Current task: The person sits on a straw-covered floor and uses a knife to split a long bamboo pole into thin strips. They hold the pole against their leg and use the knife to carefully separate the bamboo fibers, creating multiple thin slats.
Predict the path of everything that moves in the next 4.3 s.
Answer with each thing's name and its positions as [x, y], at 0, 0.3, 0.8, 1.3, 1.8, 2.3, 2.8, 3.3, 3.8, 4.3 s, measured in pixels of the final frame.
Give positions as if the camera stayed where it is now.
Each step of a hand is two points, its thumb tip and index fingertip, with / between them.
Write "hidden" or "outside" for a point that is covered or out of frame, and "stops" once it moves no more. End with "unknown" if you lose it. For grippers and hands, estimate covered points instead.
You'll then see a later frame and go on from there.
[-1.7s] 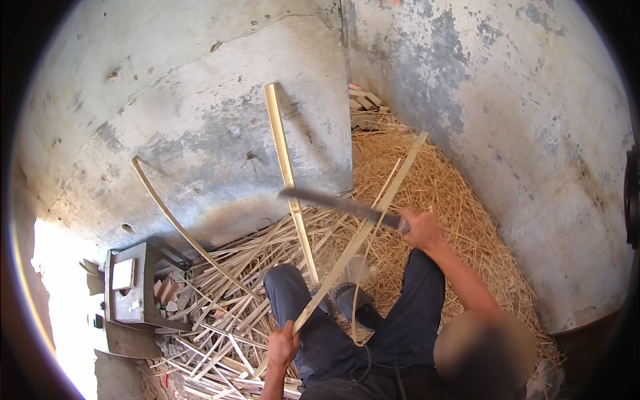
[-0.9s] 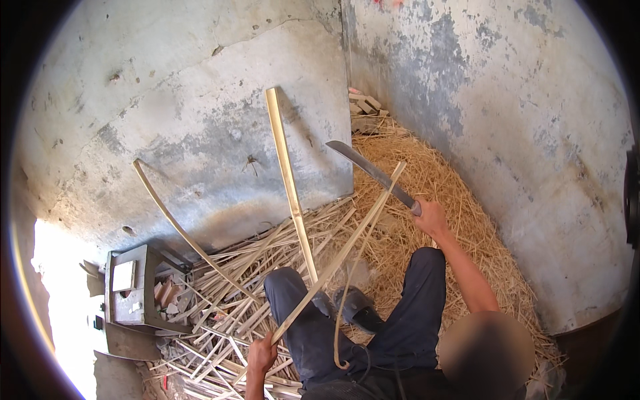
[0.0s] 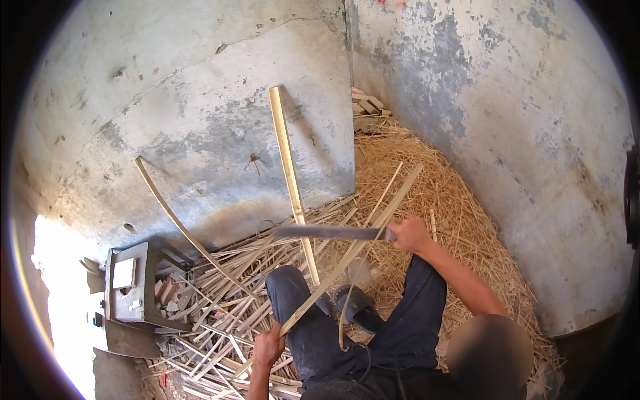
long machete knife: [340, 233] [456, 185] [459, 184] [395, 184] [306, 269] [309, 263] [332, 228] [338, 223] [356, 206] [384, 180]
long bamboo slat: [350, 255] [308, 284] [318, 238] [372, 213] [375, 194] [378, 194] [376, 207] [371, 218] [367, 230] [368, 247]
left hand: [283, 334]/[278, 333] [257, 348]/[254, 346] [278, 327]/[276, 334] [327, 295]/[330, 315] [345, 290]/[344, 301] [348, 289]/[341, 302] [349, 298]/[340, 306] [343, 305]/[333, 312] [341, 317]/[330, 325] [331, 340]/[317, 345]
right hand: [397, 239]/[393, 227] [450, 199]/[452, 197] [459, 220]/[463, 228] [418, 245]/[420, 243] [358, 299]/[374, 283] [363, 284]/[378, 268] [378, 260]/[388, 250] [382, 253]/[391, 242] [395, 236]/[403, 227] [411, 215]/[417, 209]

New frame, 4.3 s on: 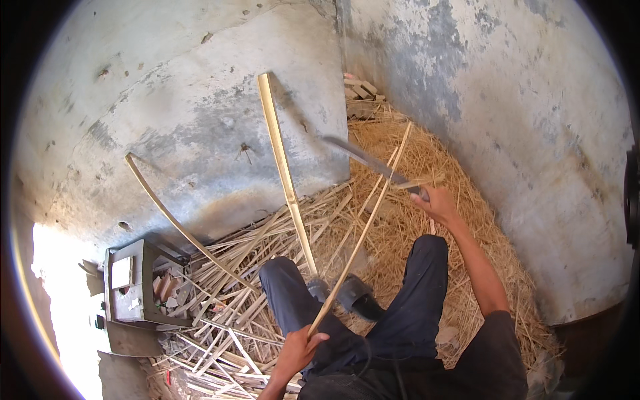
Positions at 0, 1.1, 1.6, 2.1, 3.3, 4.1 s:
long machete knife: [378, 166] [352, 196] [461, 164] [372, 167] [324, 157] [313, 175]
long bamboo slat: [362, 235] [369, 242] [309, 257] [293, 235] [253, 201] [316, 139]
left hand: [327, 332]/[314, 337] [309, 335]/[297, 328] [257, 340]/[241, 341] [258, 280]/[226, 273] [254, 219]/[204, 179] [307, 51]/[308, 39]
right hand: [406, 201]/[412, 195] [396, 227]/[406, 217] [457, 179]/[458, 190] [378, 228]/[376, 211] [330, 235]/[333, 220] [332, 229]/[333, 214]

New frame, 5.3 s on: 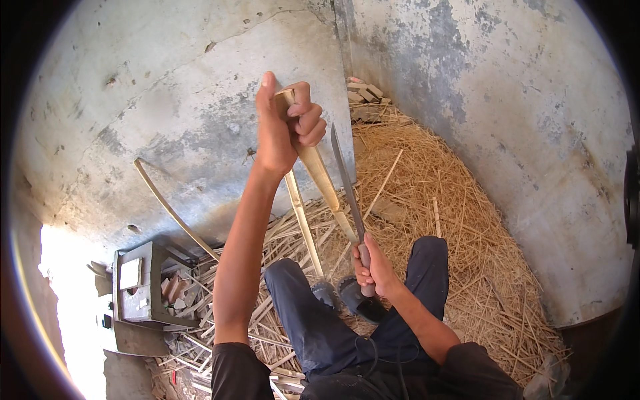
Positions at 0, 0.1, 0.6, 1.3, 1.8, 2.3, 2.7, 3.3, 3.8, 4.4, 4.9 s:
long machete knife: [352, 205] [351, 200] [350, 213] [348, 208] [341, 201] [335, 196] [335, 196] [332, 203] [339, 225] [359, 260] [360, 271]
long bamboo slat: [322, 178] [322, 179] [329, 183] [329, 183] [322, 185] [319, 188] [316, 186] [308, 185] [299, 186] [297, 189] [295, 198]
left hand: [267, 70]/[287, 115] [264, 73]/[285, 118] [288, 85]/[295, 127] [291, 80]/[304, 117] [276, 86]/[294, 115] [268, 89]/[285, 118] [264, 90]/[280, 120] [250, 92]/[267, 121] [233, 98]/[250, 123] [228, 102]/[245, 126] [217, 110]/[237, 136]
right hand: [368, 233]/[356, 257] [365, 229]/[355, 255] [361, 234]/[357, 257] [358, 232]/[349, 256] [349, 232]/[341, 256] [346, 229]/[340, 254] [344, 225]/[340, 250] [347, 241]/[345, 262] [351, 253]/[350, 272] [364, 271]/[363, 288] [363, 277]/[363, 295]

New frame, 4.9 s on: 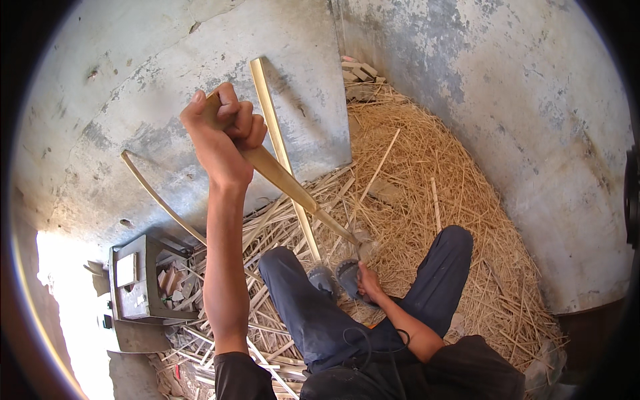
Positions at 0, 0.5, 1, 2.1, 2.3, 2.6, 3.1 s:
long machete knife: [358, 255] [366, 260] [361, 262] [452, 163] [470, 157] [533, 146] [542, 70]
long bamboo slat: [288, 184] [281, 185] [277, 191] [300, 241] [312, 225] [372, 194] [442, 140]
left hand: [198, 90]/[222, 118] [188, 98]/[212, 123] [179, 108]/[200, 133] [106, 309]/[118, 319] [130, 283]/[132, 271] [157, 236]/[150, 237] [423, 179]/[415, 133]
right hand: [361, 262]/[362, 280] [367, 272]/[366, 290] [365, 273]/[362, 291] [445, 169]/[431, 160] [468, 161]/[458, 151] [530, 146]/[519, 131] [515, 87]/[486, 75]

